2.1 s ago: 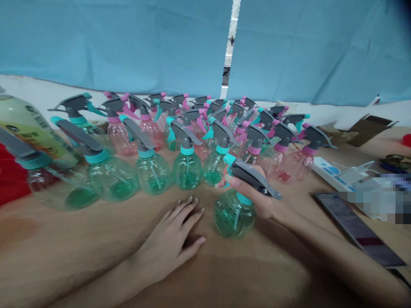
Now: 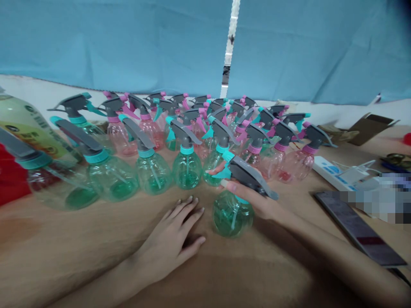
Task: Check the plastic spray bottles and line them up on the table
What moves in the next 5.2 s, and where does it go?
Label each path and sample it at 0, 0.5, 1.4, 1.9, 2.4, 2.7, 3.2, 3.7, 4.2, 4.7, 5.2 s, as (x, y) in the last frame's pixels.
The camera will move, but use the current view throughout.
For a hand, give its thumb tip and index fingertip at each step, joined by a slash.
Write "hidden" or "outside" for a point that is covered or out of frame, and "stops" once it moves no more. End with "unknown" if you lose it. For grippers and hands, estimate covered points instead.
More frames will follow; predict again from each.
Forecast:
green spray bottle with grey trigger head: (236, 203) (236, 203) (237, 205) (235, 205) (225, 208) (178, 227) (49, 260) (4, 211) (5, 199) (9, 201) (9, 201)
green spray bottle with grey trigger head: (55, 176) (55, 176) (55, 176) (55, 176) (55, 176) (55, 176) (55, 176) (55, 176) (46, 191) (42, 257) (159, 253)
left hand: (203, 237)/(204, 211) (203, 237)/(204, 211) (202, 237)/(204, 211) (202, 235)/(204, 210) (200, 236)/(200, 204) (181, 259)/(167, 214) (43, 290)/(22, 251) outside outside outside (166, 303)/(150, 242)
right hand: (223, 186)/(216, 177) (223, 184)/(216, 178) (223, 188)/(217, 182) (221, 188)/(213, 171) (209, 192)/(200, 171) (141, 217)/(146, 209) outside outside outside outside outside/(127, 235)

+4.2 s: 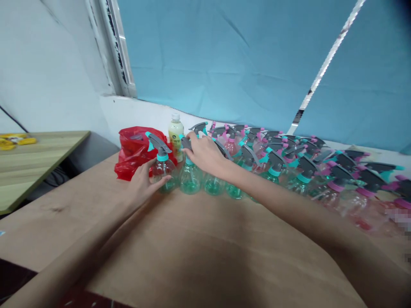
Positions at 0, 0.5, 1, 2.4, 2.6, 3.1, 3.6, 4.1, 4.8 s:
green spray bottle with grey trigger head: (189, 169) (206, 204) (260, 232) (316, 217) (316, 217) (316, 217) (317, 217) (317, 218) (321, 219)
left hand: (169, 176)/(159, 161) (197, 225)/(188, 194) (278, 264)/(267, 219) (285, 240)/(280, 214) (284, 237)/(279, 216) stops
right hand: (185, 148)/(188, 139) (205, 184)/(204, 168) (309, 255)/(286, 203) (322, 193)/(317, 190) (322, 194)/(315, 190) (323, 194)/(312, 189) (324, 193)/(315, 190) (324, 192)/(314, 191) (328, 195)/(320, 195)

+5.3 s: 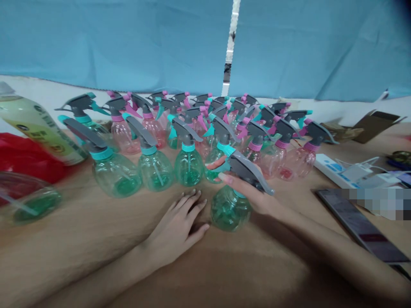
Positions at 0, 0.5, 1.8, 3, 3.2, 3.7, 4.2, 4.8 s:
right hand: (221, 178)/(216, 172) (221, 179)/(216, 173) (222, 179)/(216, 173) (222, 173)/(220, 180) (224, 173)/(227, 183) (222, 179)/(215, 173) stops

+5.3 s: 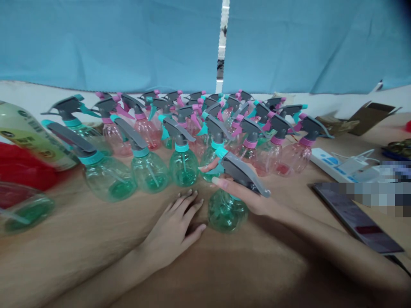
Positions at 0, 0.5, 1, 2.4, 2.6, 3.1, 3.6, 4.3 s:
right hand: (215, 184)/(209, 176) (214, 184)/(210, 176) (217, 179)/(219, 187) (214, 182)/(209, 175) (215, 183)/(208, 173) (213, 184)/(204, 169) (213, 184)/(207, 169) (217, 178)/(213, 180)

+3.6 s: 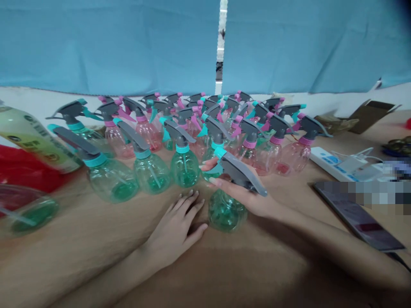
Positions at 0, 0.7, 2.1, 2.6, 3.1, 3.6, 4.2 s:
right hand: (214, 183)/(208, 169) (217, 178)/(214, 180) (214, 181)/(208, 169) (214, 183)/(206, 168) (216, 177)/(222, 186) (215, 181)/(212, 174) (210, 181)/(205, 159)

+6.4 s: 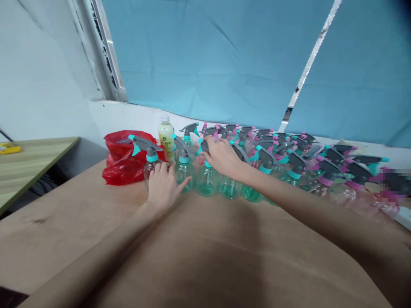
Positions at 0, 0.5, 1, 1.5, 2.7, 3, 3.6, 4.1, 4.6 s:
green spray bottle with grey trigger head: (207, 172) (208, 177) (225, 210) (268, 228) (311, 212) (311, 212) (313, 219) (308, 217) (308, 217)
left hand: (190, 175)/(176, 164) (190, 178)/(173, 162) (237, 242)/(219, 196) (298, 265)/(278, 213) (278, 235)/(275, 208) (277, 232)/(275, 210) stops
right hand: (205, 152)/(205, 140) (206, 156)/(205, 141) (231, 189)/(227, 171) (324, 266)/(296, 198) (318, 188)/(310, 183) (318, 188)/(309, 184) (324, 188)/(312, 194) (315, 191)/(305, 185) (316, 191)/(307, 185)

